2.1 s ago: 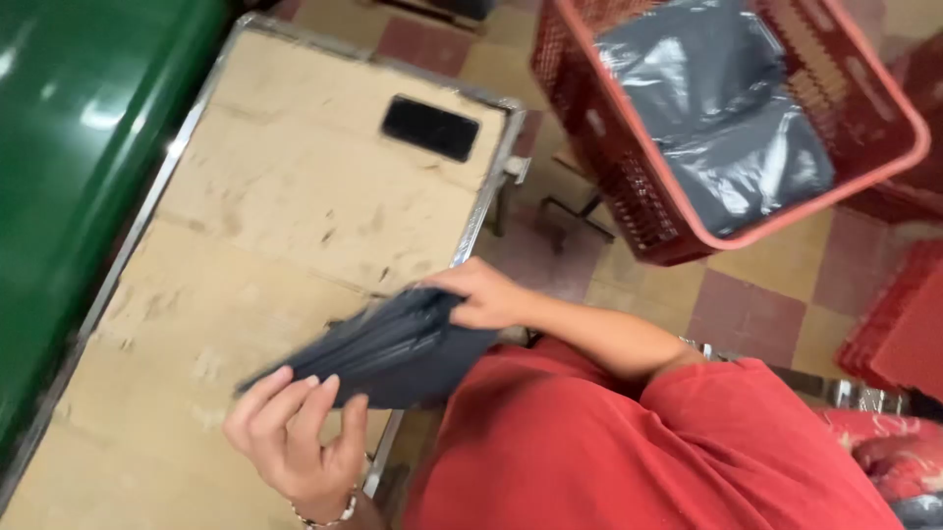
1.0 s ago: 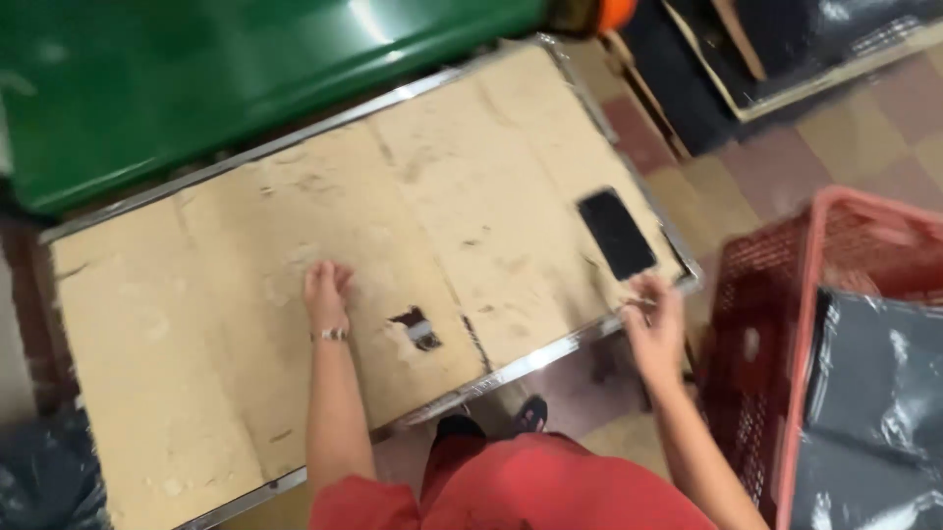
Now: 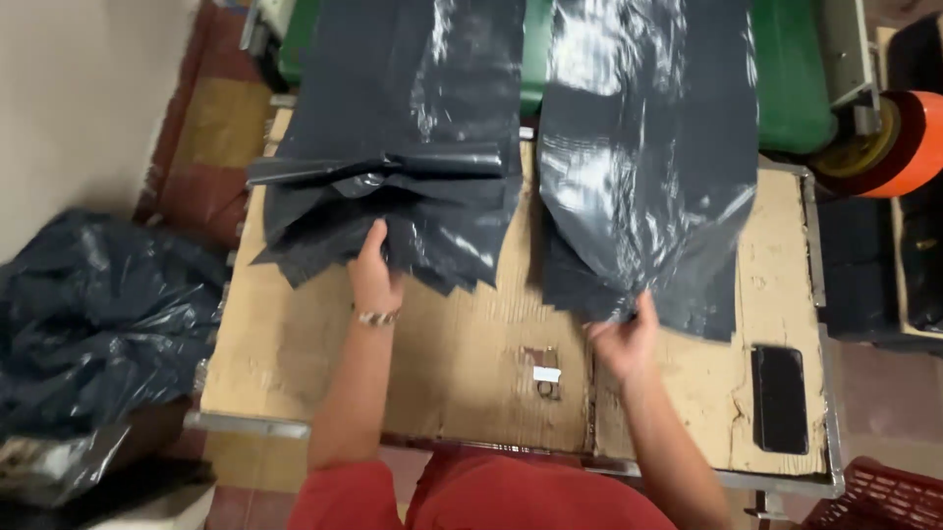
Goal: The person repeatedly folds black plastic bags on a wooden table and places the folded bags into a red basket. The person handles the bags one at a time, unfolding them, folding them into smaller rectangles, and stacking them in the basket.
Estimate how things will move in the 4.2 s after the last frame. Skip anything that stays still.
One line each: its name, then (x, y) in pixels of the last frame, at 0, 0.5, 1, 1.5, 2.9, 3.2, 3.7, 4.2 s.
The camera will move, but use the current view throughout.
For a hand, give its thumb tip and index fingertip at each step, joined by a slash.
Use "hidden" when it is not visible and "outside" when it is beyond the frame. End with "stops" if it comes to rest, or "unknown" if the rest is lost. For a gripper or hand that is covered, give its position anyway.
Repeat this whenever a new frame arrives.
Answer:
black plastic bag: (398, 132) (397, 301) (391, 313) (373, 323) (374, 315) (366, 311) (371, 267) (364, 282)
black plastic bag: (648, 155) (654, 222) stops
left hand: (389, 212)/(381, 220) (359, 483)/(362, 481) (374, 381)/(374, 376) (377, 392)/(376, 387) (303, 443)/(307, 417) (358, 478)/(339, 432) (317, 364)/(311, 337) (338, 387)/(336, 358)
right hand: (639, 284)/(621, 286) (494, 361)/(487, 359) (494, 386)/(494, 380) (495, 393)/(508, 385) (464, 365)/(496, 355) (439, 349)/(455, 338) (492, 280)/(519, 267) (422, 327)/(433, 307)

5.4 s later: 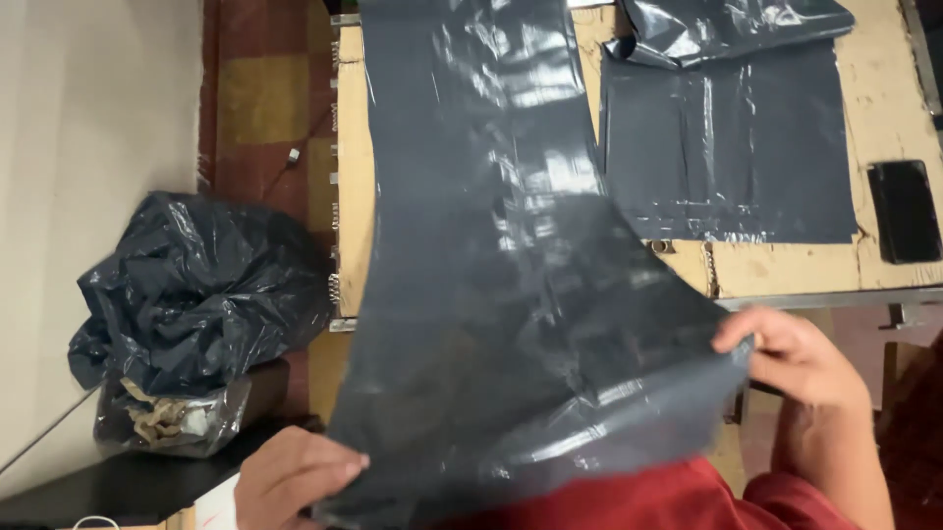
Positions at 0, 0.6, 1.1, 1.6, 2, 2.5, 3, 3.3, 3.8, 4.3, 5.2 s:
black plastic bag: (508, 280) (474, 126) (481, 124) (493, 129) (494, 185) (492, 179) (492, 191) (507, 243) (542, 224) (469, 220) (461, 215)
black plastic bag: (725, 96) (725, 96) (725, 96) (725, 96) (725, 96) (725, 96) (725, 96) (725, 96) (725, 96) (689, 108) (719, 88)
left hand: (338, 508)/(358, 454) (299, 97)/(331, 135) (455, 121)/(438, 92) (388, 108)/(430, 102) (347, 162)/(369, 159) (397, 236)/(396, 221) (422, 267)/(419, 272) (516, 326)/(503, 321) (491, 213)/(459, 208) (517, 191)/(495, 161) (647, 211)/(661, 196)
right hand: (740, 349)/(715, 339) (578, 22)/(589, 18) (541, 44)/(566, 31) (562, 68)/(575, 48) (587, 179)/(578, 155) (598, 195)/(587, 170) (530, 235)/(521, 218) (517, 327)/(501, 305) (583, 253)/(576, 263) (805, 187)/(843, 189) (903, 118)/(920, 82)

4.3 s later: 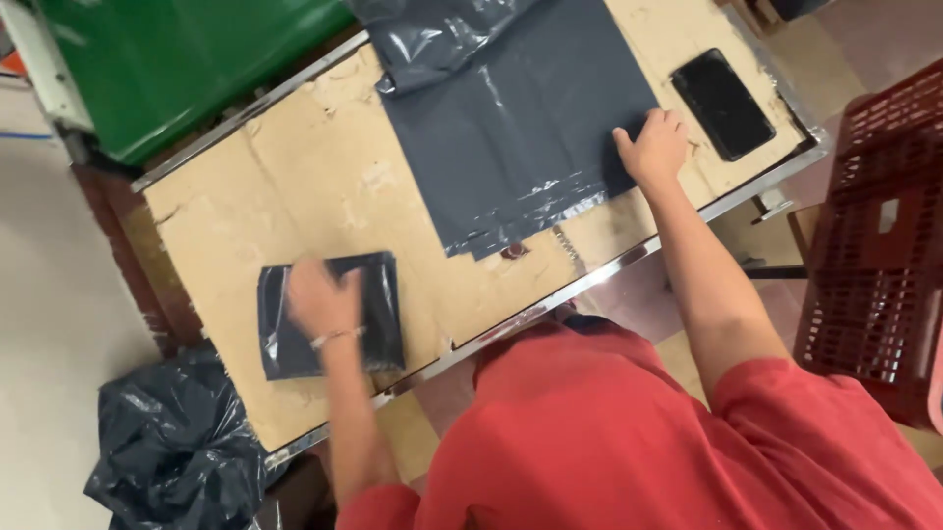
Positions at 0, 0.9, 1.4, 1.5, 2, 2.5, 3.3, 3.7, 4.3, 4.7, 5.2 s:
black plastic bag: (501, 88) (500, 72) (493, 59) (487, 49) (493, 33) (493, 37) (600, 235) (487, 98) (493, 91) (490, 82) (516, 138)
left hand: (354, 273)/(317, 260) (475, 235)/(476, 219) (487, 236)/(491, 208) (480, 199)/(482, 196) (495, 195)/(498, 186) (498, 213)/(492, 181) (539, 434)/(559, 421) (336, 174)/(388, 160) (451, 164)/(421, 151) (537, 104)/(512, 72) (365, 155)/(412, 146)
right hand: (616, 132)/(650, 117) (625, 63)/(619, 24) (600, 91)/(628, 84) (598, 83)/(608, 80) (599, 79)/(622, 62) (604, 80)/(599, 44) (871, 219)/(820, 212) outside outside outside (604, 61)/(605, 57)

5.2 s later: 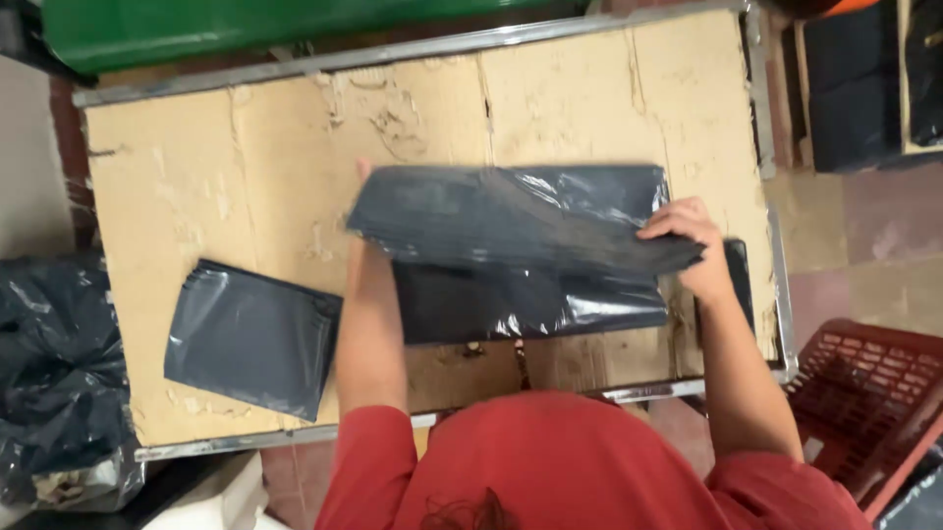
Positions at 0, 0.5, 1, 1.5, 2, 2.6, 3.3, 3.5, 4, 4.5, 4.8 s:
black plastic bag: (523, 250) (528, 252) (530, 258) (555, 282) (607, 278) (494, 344) (280, 317) (267, 326) (270, 328) (297, 489) (500, 499)
left hand: (365, 176)/(419, 185) (420, 302)/(398, 255) (423, 339)/(427, 333) (524, 405)/(522, 391) (562, 257)/(532, 246) (373, 406)/(364, 386) (202, 314)/(180, 312) (210, 314)/(165, 299) (236, 310)/(186, 291) outside/(244, 483) outside
right hand: (639, 243)/(642, 234) (655, 300)/(641, 260) (655, 318)/(648, 305) (529, 374)/(518, 349) (634, 333)/(621, 336) (517, 343)/(510, 324) (324, 346)/(335, 331) (296, 370)/(295, 337) (251, 419)/(243, 365) (320, 486)/(314, 421) outside

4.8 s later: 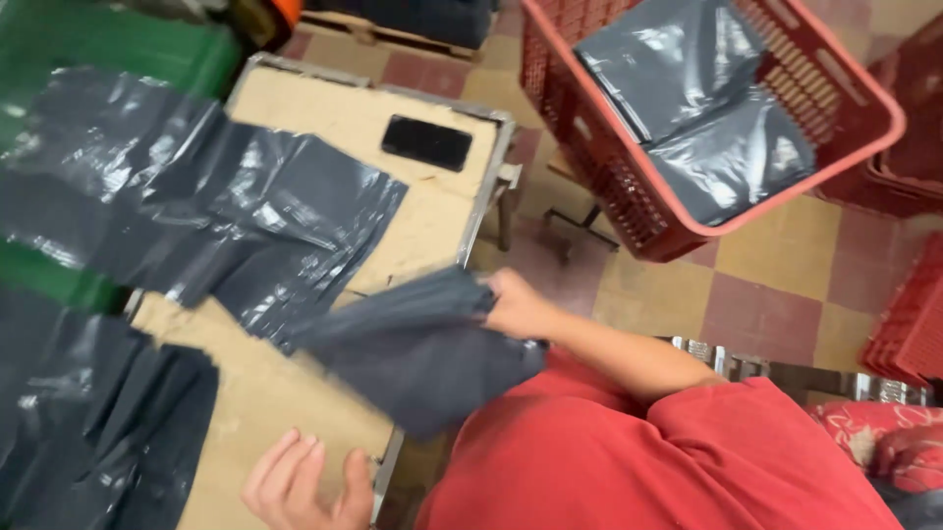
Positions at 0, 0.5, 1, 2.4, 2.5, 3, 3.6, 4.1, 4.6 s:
black plastic bag: (420, 350) (725, 101) (651, 121) hidden hidden hidden hidden hidden hidden
black plastic bag: (88, 420) (88, 420) (88, 420) (36, 493) (89, 483) (216, 467) (237, 465) (182, 507) outside
left hand: (359, 443)/(326, 442) (470, 308)/(468, 304) (410, 379)/(410, 382) (282, 411)/(284, 402) (267, 414)/(272, 402) outside outside outside outside
right hand: (465, 309)/(473, 299) (760, 135)/(775, 134) (686, 146)/(716, 145) (80, 476)/(87, 468) (59, 464)/(71, 459) (339, 386)/(327, 362) (345, 389)/(350, 378) (301, 436)/(267, 421) (334, 475)/(319, 419)

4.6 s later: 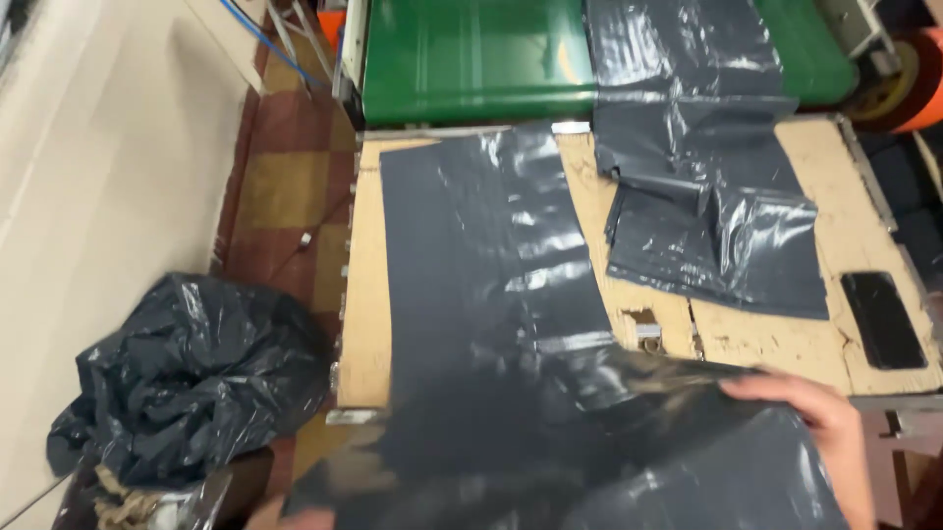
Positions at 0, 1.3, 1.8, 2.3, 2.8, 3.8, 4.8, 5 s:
black plastic bag: (508, 353) (481, 229) (478, 268) (488, 288) (481, 301) (502, 343) (469, 348) (469, 348)
black plastic bag: (704, 147) (704, 147) (704, 147) (704, 147) (704, 147) (704, 147) (692, 175) (685, 166)
left hand: (319, 518)/(335, 478) (515, 260)/(500, 231) (354, 227)/(377, 233) (414, 280)/(395, 259) (443, 302)/(411, 271) (459, 343)/(472, 362) (613, 238)/(589, 220) (624, 231)/(602, 224)
right hand: (808, 470)/(732, 390) (515, 150)/(530, 153) (575, 269)/(577, 264) (596, 294)/(579, 286) (539, 283)/(553, 246) (531, 398)/(532, 407) (800, 229)/(824, 216) (788, 212)/(801, 197)

